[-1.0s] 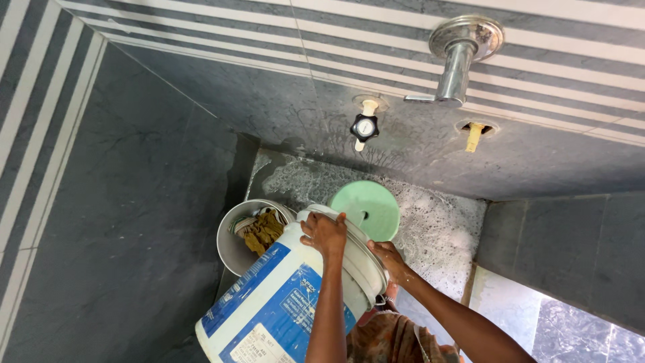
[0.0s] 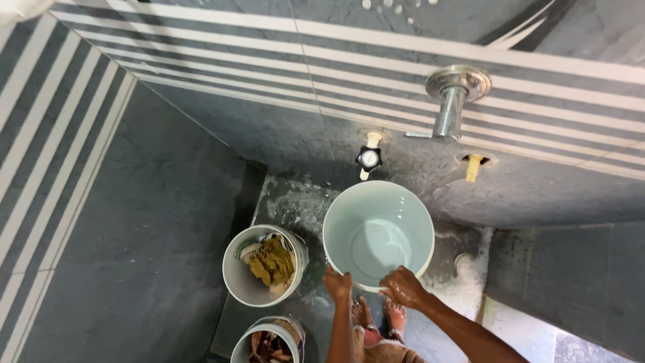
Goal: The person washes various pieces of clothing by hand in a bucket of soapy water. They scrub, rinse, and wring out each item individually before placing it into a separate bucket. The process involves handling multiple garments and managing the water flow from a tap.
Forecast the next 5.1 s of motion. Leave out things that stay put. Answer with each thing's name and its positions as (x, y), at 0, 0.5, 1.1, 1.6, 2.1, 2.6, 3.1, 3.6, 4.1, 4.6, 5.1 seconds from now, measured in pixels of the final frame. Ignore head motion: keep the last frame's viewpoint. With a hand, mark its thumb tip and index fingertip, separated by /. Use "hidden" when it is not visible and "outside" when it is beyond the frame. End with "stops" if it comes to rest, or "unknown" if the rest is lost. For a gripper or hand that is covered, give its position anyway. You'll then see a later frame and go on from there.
left hand: (348, 269)/(331, 262) (344, 254)/(334, 240) (360, 166)/(354, 154) (369, 159)/(365, 149) (374, 155)/(369, 149) (369, 152)/(368, 149) (364, 158)/(354, 143) (379, 160)/(370, 157) (384, 162)/(373, 148) (365, 171)/(360, 168) (388, 175)/(368, 153)
right hand: (382, 292)/(382, 286) (380, 262)/(376, 251) (382, 188)/(386, 171) (376, 177)/(388, 148) (378, 166)/(389, 149) (372, 167)/(378, 147) (388, 170)/(372, 141) (378, 169)/(372, 151) (371, 173)/(384, 152) (386, 175)/(366, 163) (371, 174)/(374, 160)

